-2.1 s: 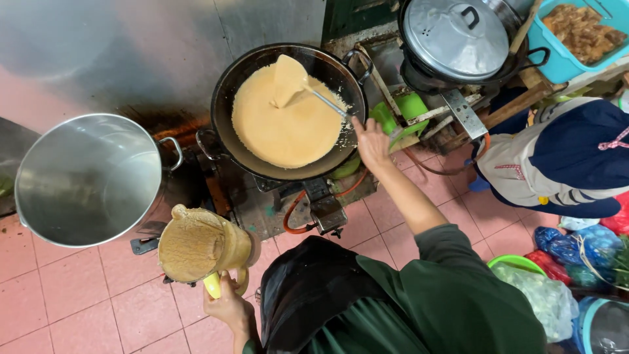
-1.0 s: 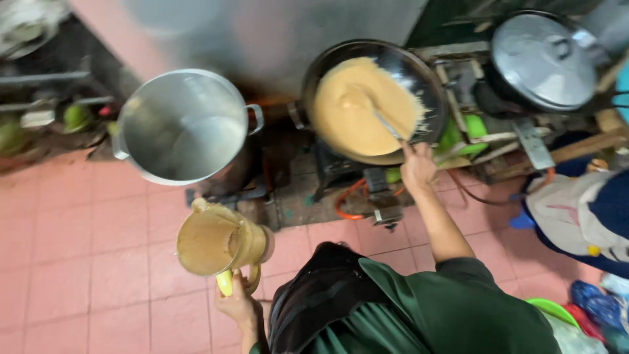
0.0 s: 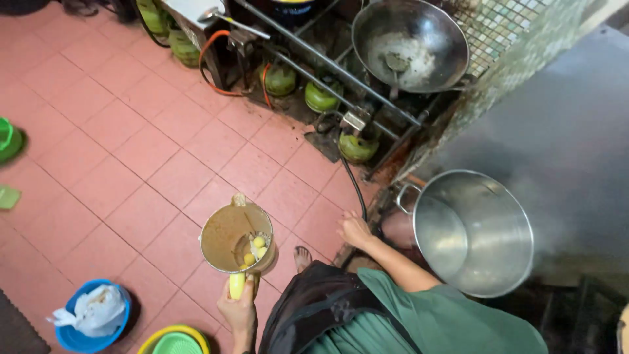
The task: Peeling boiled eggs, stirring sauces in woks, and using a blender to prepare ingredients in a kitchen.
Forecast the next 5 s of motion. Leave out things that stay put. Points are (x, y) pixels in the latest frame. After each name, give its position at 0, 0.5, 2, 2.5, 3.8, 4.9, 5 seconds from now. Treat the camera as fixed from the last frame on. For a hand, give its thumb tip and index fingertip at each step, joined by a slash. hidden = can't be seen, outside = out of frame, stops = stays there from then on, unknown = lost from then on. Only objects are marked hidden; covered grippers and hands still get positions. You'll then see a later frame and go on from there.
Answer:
blender jug with yellow handle: (239, 241) (148, 133) outside outside outside outside outside
left hand: (249, 277)/(246, 271) (155, 163)/(153, 160) outside outside outside outside outside
right hand: (339, 232)/(336, 221) (235, 138)/(229, 128) outside outside outside outside outside

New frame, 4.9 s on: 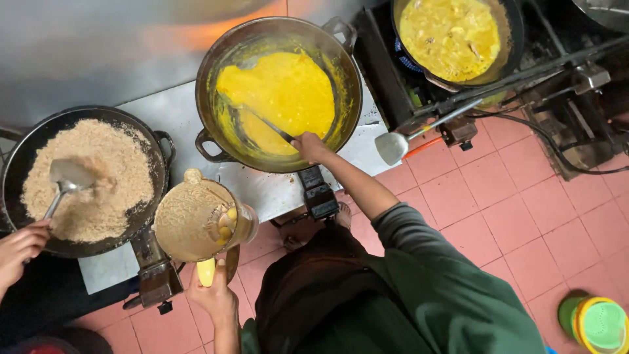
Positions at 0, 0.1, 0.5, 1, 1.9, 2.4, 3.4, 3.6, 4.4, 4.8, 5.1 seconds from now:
blender jug with yellow handle: (203, 221) (208, 221) (234, 204) (224, 204) (220, 209) (212, 211) (216, 208) (214, 213) (205, 227) (214, 226) (218, 223)
long metal spoon with dark handle: (267, 122) (266, 113) (334, 87) (301, 141) (316, 144) (320, 83) (336, 155) (324, 151) (325, 167) (311, 148) (311, 131)
left hand: (221, 263)/(216, 259) (223, 261)/(217, 255) (242, 243)/(238, 238) (233, 245)/(229, 238) (228, 251)/(223, 244) (220, 251)/(214, 243) (227, 251)/(222, 242) (227, 254)/(221, 248) (222, 269)/(216, 262) (228, 268)/(223, 263) (232, 264)/(227, 260)
right hand: (292, 143)/(293, 144) (296, 135)/(297, 138) (373, 121)/(371, 108) (322, 156)/(325, 153) (356, 172)/(349, 158) (357, 115)/(352, 100) (391, 168)/(381, 155) (388, 173)/(371, 156) (385, 164)/(360, 157) (347, 185)/(352, 181) (346, 171)/(352, 167)

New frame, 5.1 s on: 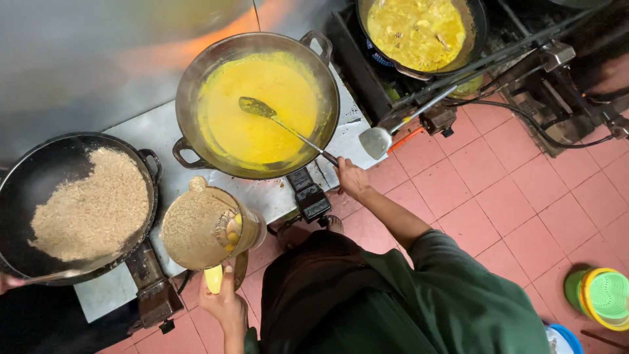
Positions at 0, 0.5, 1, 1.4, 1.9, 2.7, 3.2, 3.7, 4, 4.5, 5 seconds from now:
blender jug with yellow handle: (210, 230) (215, 227) (249, 203) (394, 217) (547, 324) outside outside outside outside outside outside
long metal spoon with dark handle: (292, 131) (331, 84) (310, 115) (353, 142) hidden hidden hidden hidden hidden hidden hidden
left hand: (228, 269)/(223, 265) (229, 266)/(221, 260) (251, 246)/(246, 238) (373, 255)/(367, 248) (506, 327)/(506, 320) outside outside outside outside outside outside
right hand: (334, 169)/(340, 164) (355, 96)/(358, 95) (332, 147)/(328, 130) (419, 260)/(420, 247) outside outside outside outside outside outside outside

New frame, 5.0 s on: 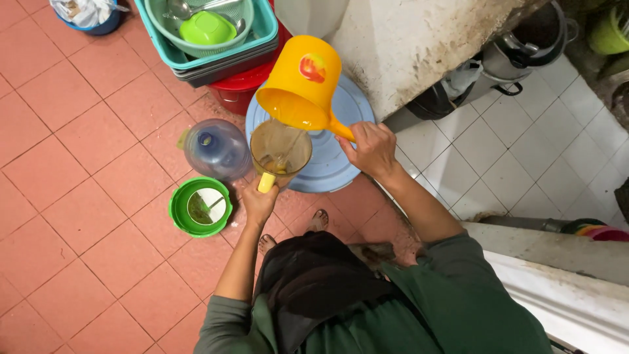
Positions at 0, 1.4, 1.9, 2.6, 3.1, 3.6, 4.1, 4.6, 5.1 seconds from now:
blender jug with yellow handle: (280, 150) (287, 160) (427, 121) outside outside outside outside outside outside
orange plastic water dipper: (302, 86) (357, 107) (378, 89) hidden hidden hidden hidden hidden hidden
left hand: (275, 183)/(271, 182) (272, 200)/(272, 193) (380, 159)/(381, 156) (558, 82)/(557, 80) outside outside outside outside outside
right hand: (338, 137)/(351, 132) (349, 146)/(358, 144) (414, 172)/(417, 169) (503, 199)/(500, 201) (572, 191)/(568, 192) outside outside outside outside

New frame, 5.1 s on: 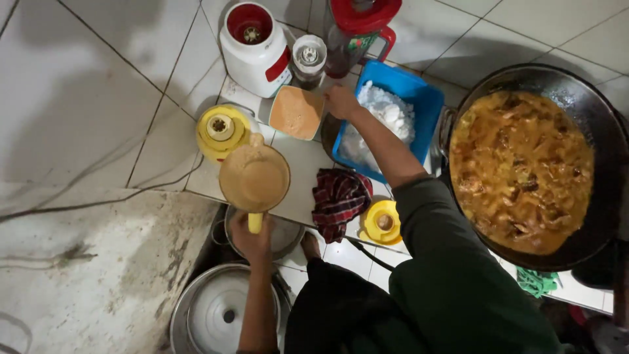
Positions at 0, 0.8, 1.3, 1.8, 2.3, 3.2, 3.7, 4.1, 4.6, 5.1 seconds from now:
blender jug with yellow handle: (255, 180) (257, 193) stops
square mint-green bowl: (297, 113) (294, 118) (293, 118) (297, 114) (309, 112) (304, 159) (294, 171) (288, 172) (286, 171) (272, 176)
left hand: (266, 215)/(258, 215) (279, 144)/(280, 140) (284, 141)/(277, 138) (294, 142)/(280, 135) (312, 146)/(288, 138) (318, 195)/(295, 182) (312, 201)/(296, 188) (302, 204)/(293, 186) (303, 203)/(297, 185) (297, 199)/(304, 179)
right hand: (327, 102)/(327, 100) (320, 112)/(318, 107) (321, 108)/(319, 107) (323, 104)/(324, 103) (337, 98)/(338, 98) (354, 129)/(334, 119) (344, 133)/(325, 128) (337, 128)/(321, 125) (325, 126)/(324, 124) (292, 141)/(289, 132)

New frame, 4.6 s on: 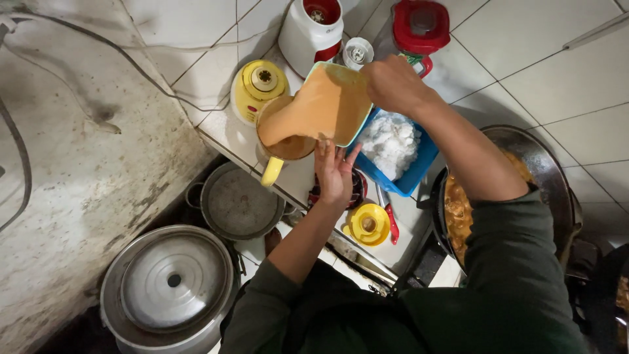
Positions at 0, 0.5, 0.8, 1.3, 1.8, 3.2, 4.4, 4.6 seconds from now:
square mint-green bowl: (332, 104) (321, 102) (300, 98) (296, 108) (298, 110) (414, 130) (355, 174) (298, 193)
red and black plaid cloth: (353, 189) (353, 189) (353, 189) (353, 189) (353, 189) (325, 124) (341, 173) (341, 173)
left hand: (329, 144)/(324, 131) (324, 140)/(332, 129) (331, 134)/(330, 133) (332, 137)/(328, 134) (325, 149)/(332, 145) (313, 134)/(310, 119) (323, 216)/(321, 203) (295, 254)/(281, 226)
right hand: (373, 83)/(371, 83) (345, 83)/(345, 75) (323, 108)/(315, 79) (322, 143)/(313, 84) (315, 134)/(318, 89) (443, 146)/(425, 132) (385, 189)/(371, 177) (325, 214)/(318, 196)

